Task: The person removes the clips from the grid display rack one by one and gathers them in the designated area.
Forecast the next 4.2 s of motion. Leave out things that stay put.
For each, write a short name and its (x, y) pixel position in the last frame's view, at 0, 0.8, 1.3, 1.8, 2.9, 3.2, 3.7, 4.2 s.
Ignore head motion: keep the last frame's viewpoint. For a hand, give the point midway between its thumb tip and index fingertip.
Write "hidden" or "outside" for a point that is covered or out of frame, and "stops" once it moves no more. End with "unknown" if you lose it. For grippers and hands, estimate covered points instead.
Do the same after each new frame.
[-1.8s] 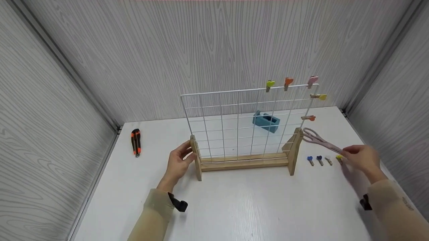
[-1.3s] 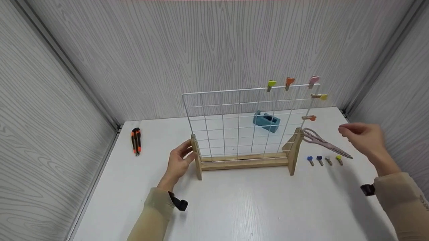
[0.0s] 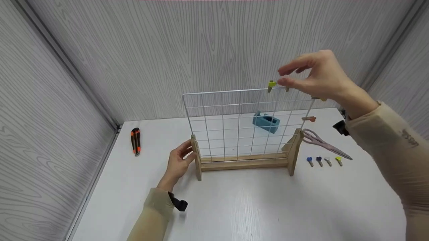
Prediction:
lime yellow heart clip: (271, 85) (270, 85) (295, 91) (321, 118) (315, 176) stops
right hand: (277, 75) (270, 78) (296, 85) (320, 113) (313, 172) (312, 172) (314, 169) (325, 128)

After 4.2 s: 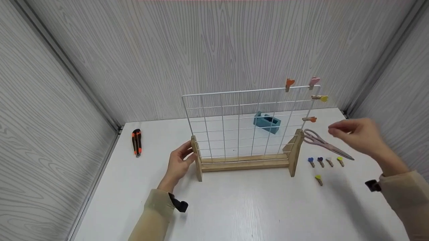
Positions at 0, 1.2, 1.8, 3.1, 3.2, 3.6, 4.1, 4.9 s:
orange heart clip: (289, 84) (288, 85) (299, 78) (330, 152) (330, 155) (329, 173) (328, 180) (329, 179)
right hand: (327, 128) (284, 80) (297, 71) (326, 145) (326, 149) (324, 168) (323, 174) (329, 157)

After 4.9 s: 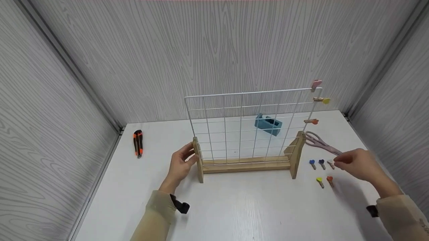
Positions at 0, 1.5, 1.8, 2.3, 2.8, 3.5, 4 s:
pink heart clip: (316, 85) (315, 85) (314, 86) (327, 84) (347, 108) (340, 168) (338, 181)
right hand: (330, 159) (313, 78) (310, 78) (326, 78) (344, 103) (334, 161) (335, 174)

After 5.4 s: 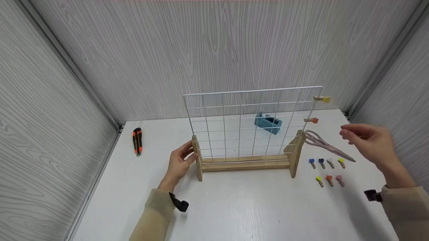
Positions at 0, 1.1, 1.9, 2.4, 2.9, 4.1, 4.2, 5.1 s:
yellow heart clip: (323, 99) (327, 99) (348, 126) (349, 161) (349, 179) (351, 180) (351, 180) hidden
right hand: (338, 129) (325, 96) (349, 123) (346, 153) (347, 170) (333, 142) (330, 139) (311, 117)

